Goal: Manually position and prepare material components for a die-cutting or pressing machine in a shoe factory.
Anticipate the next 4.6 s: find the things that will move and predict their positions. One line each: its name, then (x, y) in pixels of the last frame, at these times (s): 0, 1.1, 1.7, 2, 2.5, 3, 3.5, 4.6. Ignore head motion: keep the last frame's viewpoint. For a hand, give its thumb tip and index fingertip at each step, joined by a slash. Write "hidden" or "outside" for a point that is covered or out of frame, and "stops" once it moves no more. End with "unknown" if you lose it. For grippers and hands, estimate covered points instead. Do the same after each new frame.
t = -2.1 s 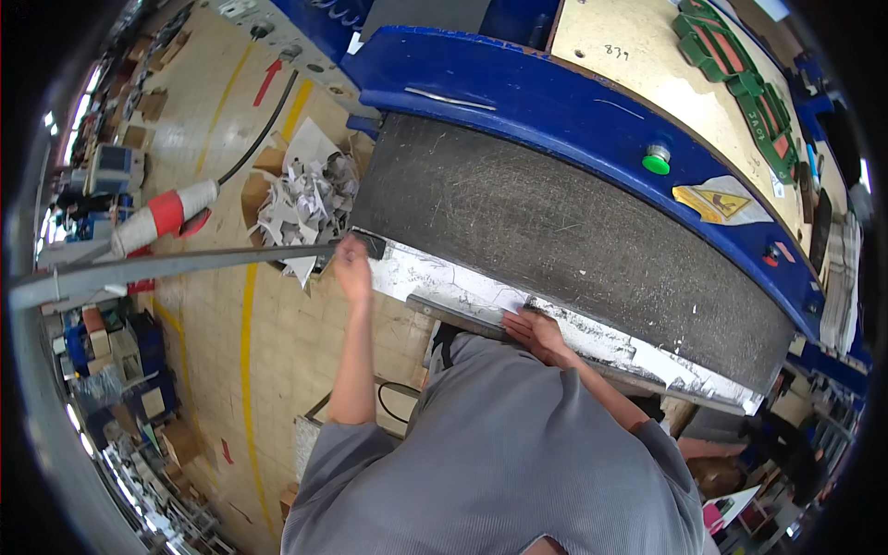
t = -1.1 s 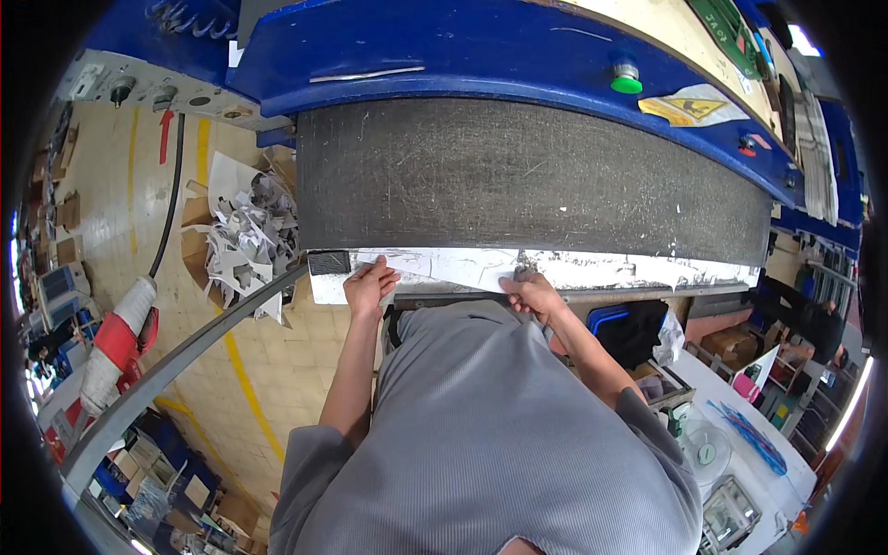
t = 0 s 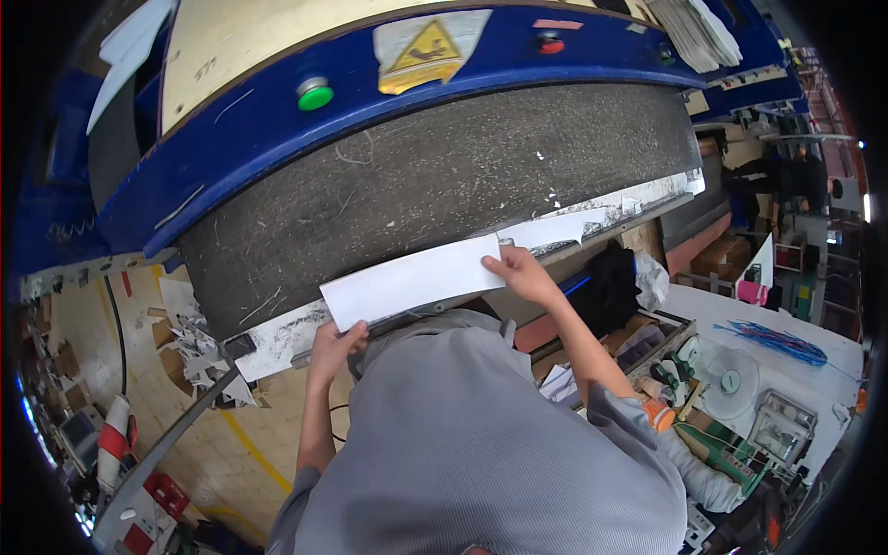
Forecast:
white cardboard offcut strip: (413, 282) (479, 239) (237, 329) (177, 368) hidden hidden hidden hidden
sliding press table with dark mat and white edge: (451, 201) (451, 201) (451, 201) (451, 201) (451, 201) (447, 194) (441, 202) (450, 156)
left hand: (358, 326)/(358, 332) (433, 281)/(430, 218) (220, 355)/(255, 328) (167, 396)/(169, 359) (393, 280)/(395, 255) (384, 164)/(362, 143) (442, 215)/(430, 192) (406, 255)/(392, 249)
right hand: (484, 260)/(490, 269) (529, 225)/(515, 232) (476, 217)/(457, 221) (418, 200)/(400, 215) (442, 232)/(403, 240) (532, 175)/(543, 150) (518, 219)/(516, 187) (491, 195)/(493, 188)

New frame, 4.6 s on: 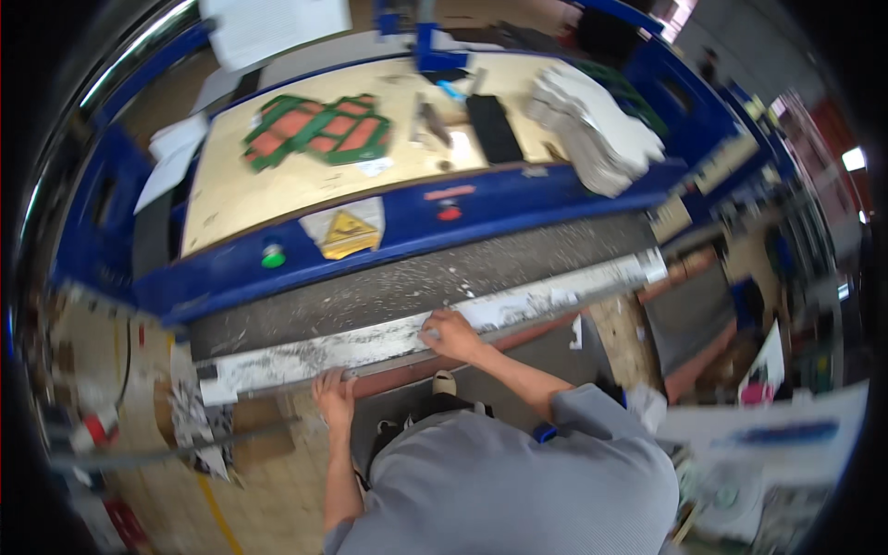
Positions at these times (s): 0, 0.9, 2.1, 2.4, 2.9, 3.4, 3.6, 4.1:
sliding press table with dark mat and white edge: (437, 298) (438, 331) (413, 245) (413, 245) (413, 245) (438, 277) (434, 276) (437, 293)
left hand: (355, 377)/(344, 371) (305, 371)/(311, 374) (368, 477)/(371, 475) (353, 535)/(356, 533) (346, 424)/(350, 423) (383, 306)/(386, 312) (383, 309)/(384, 315) (392, 360)/(404, 363)
right hand: (428, 336)/(433, 330) (541, 318)/(532, 341) (452, 406)/(470, 407) (401, 412)/(411, 407) (535, 400)/(529, 411) (575, 260)/(566, 278) (569, 261)/(561, 277) (603, 292)/(599, 314)

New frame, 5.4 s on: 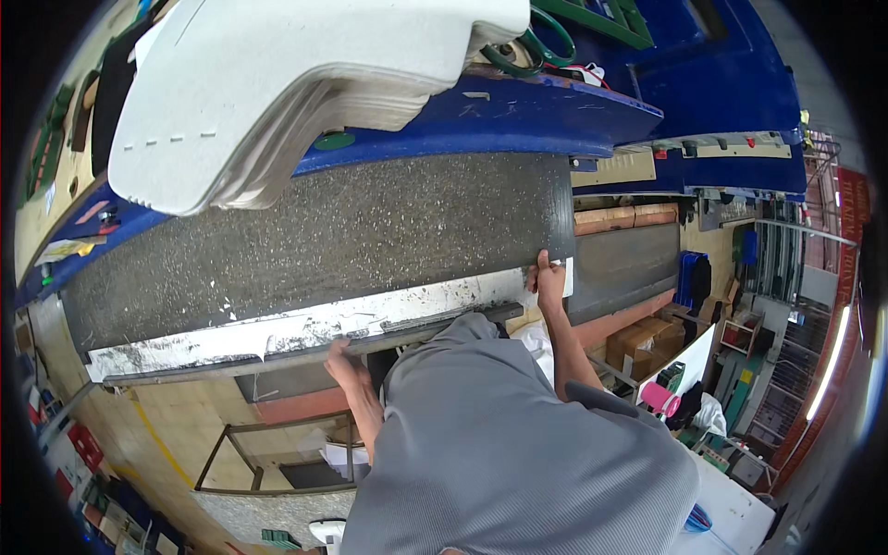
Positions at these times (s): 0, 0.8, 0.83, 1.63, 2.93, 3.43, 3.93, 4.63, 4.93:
sliding press table with dark mat and white edge: (326, 257) (307, 214) (311, 218) (285, 192) (215, 143) hidden hidden hidden hidden
left hand: (344, 341)/(342, 342) (375, 320)/(375, 315) (382, 315)/(378, 311) (367, 336)/(369, 332) (256, 438)/(258, 435) (190, 477)/(191, 473) (183, 497)/(182, 494) (55, 394)/(56, 394) (57, 335)/(59, 336)
right hand: (543, 249)/(533, 270) (538, 237)/(532, 254) (544, 236)/(538, 252) (548, 218)/(543, 228) (217, 287)/(213, 278) (209, 367)/(210, 357) (129, 440)/(134, 439) (86, 370)/(92, 377) (60, 345)/(64, 343)

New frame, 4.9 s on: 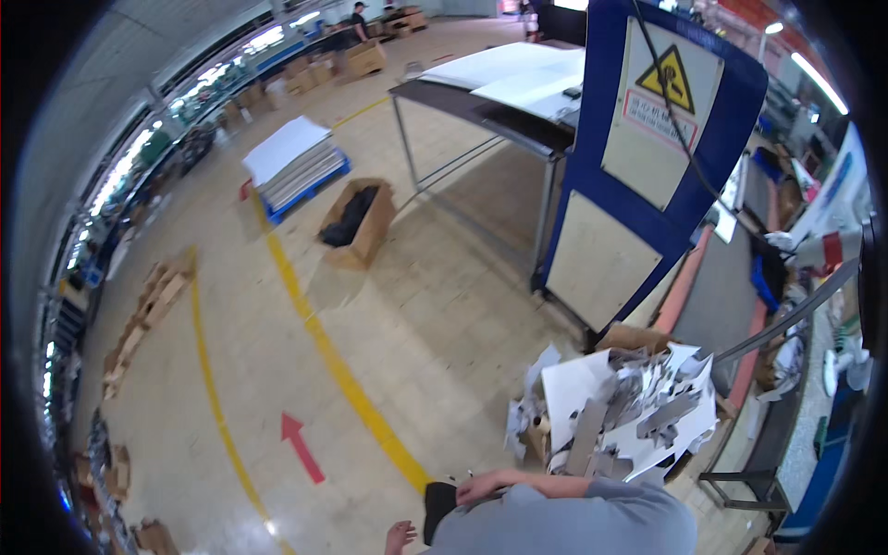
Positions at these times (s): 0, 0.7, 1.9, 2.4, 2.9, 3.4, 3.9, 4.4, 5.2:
large white cardboard sheet: (486, 64) (486, 64) (486, 64) (486, 64) (491, 73) (473, 72) (453, 73) (475, 62) (577, 87)
left hand: (391, 525)/(396, 526) (407, 163)/(408, 165) (439, 19)/(438, 35) (460, 80)/(461, 80) (437, 80)/(433, 87) (412, 77)/(413, 81) (371, 93)/(371, 96) (384, 107)/(380, 110) (497, 76)/(491, 81)
right hand: (464, 503)/(462, 502) (504, 365)/(503, 366) (460, 231)/(458, 235) (456, 223)/(455, 229) (455, 184)/(450, 189) (446, 82)/(447, 87) (472, 109)/(483, 120) (504, 58)/(513, 65) (536, 98)/(539, 102)

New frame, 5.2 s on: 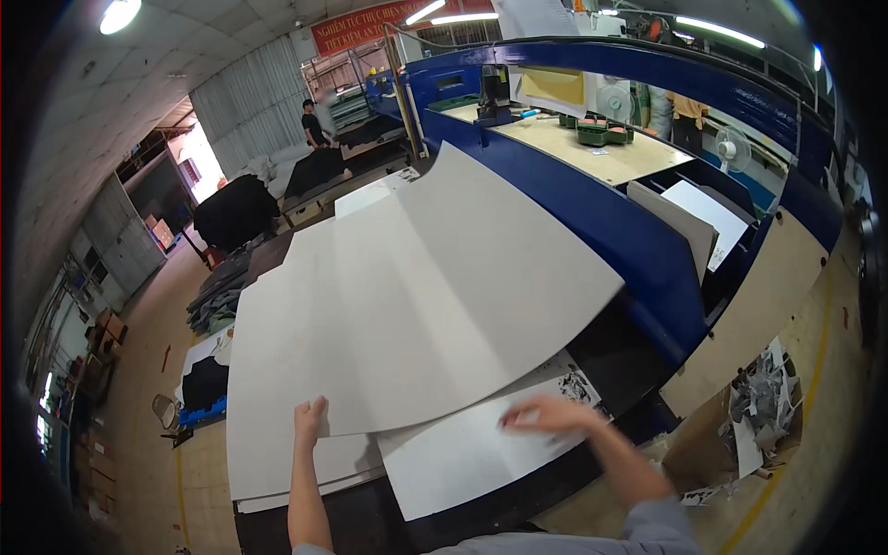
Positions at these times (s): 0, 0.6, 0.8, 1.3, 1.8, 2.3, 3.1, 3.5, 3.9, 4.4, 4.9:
large white cardboard sheet: (437, 298) (420, 302) (422, 280) (463, 266) (474, 265) (527, 318) hidden hidden hidden hidden hidden
left hand: (320, 400)/(321, 414) (337, 425)/(335, 440) (360, 396)/(361, 409) (437, 349)/(433, 367) (428, 329)/(428, 340) (505, 408)/(500, 394) outside unknown
right hand: (509, 417)/(503, 410) (479, 383)/(478, 389) (505, 334)/(503, 343) (568, 346)/(565, 339) outside outside unknown

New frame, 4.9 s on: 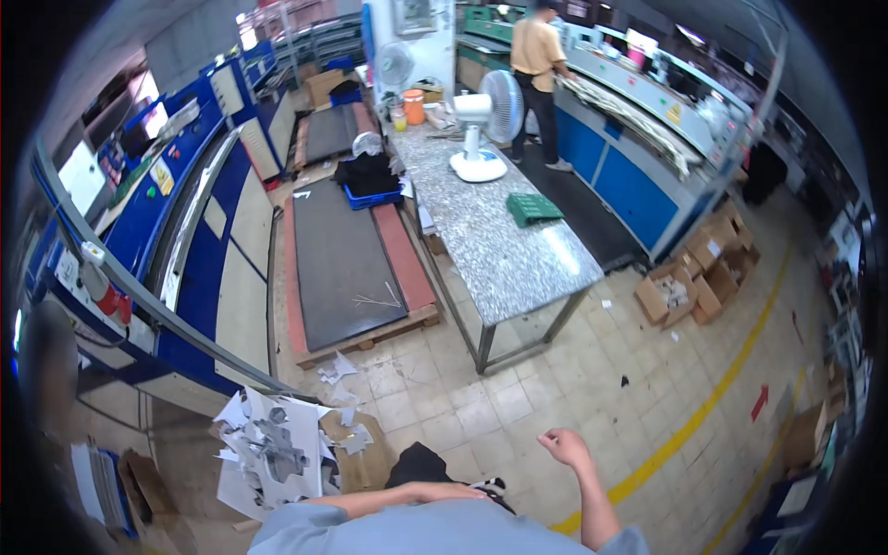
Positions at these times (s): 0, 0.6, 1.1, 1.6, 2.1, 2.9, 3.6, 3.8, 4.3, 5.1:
sliding press table with dark mat and white edge: (187, 222) (187, 222) (187, 222) (187, 222) (220, 207) (217, 230) (232, 230) stops
large white cardboard sheet: hidden hidden hidden hidden hidden hidden (181, 209) (184, 209) (194, 214) (172, 237)
green cutting die with red foam: (132, 180) (132, 180) (132, 180) (132, 180) (132, 180) (132, 180) (132, 180) (132, 180) (132, 180) (115, 208)
left hand: (479, 499)/(492, 504) (412, 310)/(431, 318) (353, 232)/(362, 236) (213, 221)/(213, 223) (199, 223)/(202, 228) (211, 213)/(214, 215) (174, 257)/(179, 261) (177, 259)/(179, 267) (194, 265)/(199, 264) (213, 283)/(228, 299)
right hand: (539, 442)/(547, 440) (489, 390)/(493, 398) (449, 262)/(449, 266) (295, 155)/(296, 160) (262, 172)/(262, 174) (237, 167)/(231, 169) (200, 196)/(202, 203) (197, 202)/(199, 204) (193, 175)/(199, 178) (120, 217)/(103, 217)

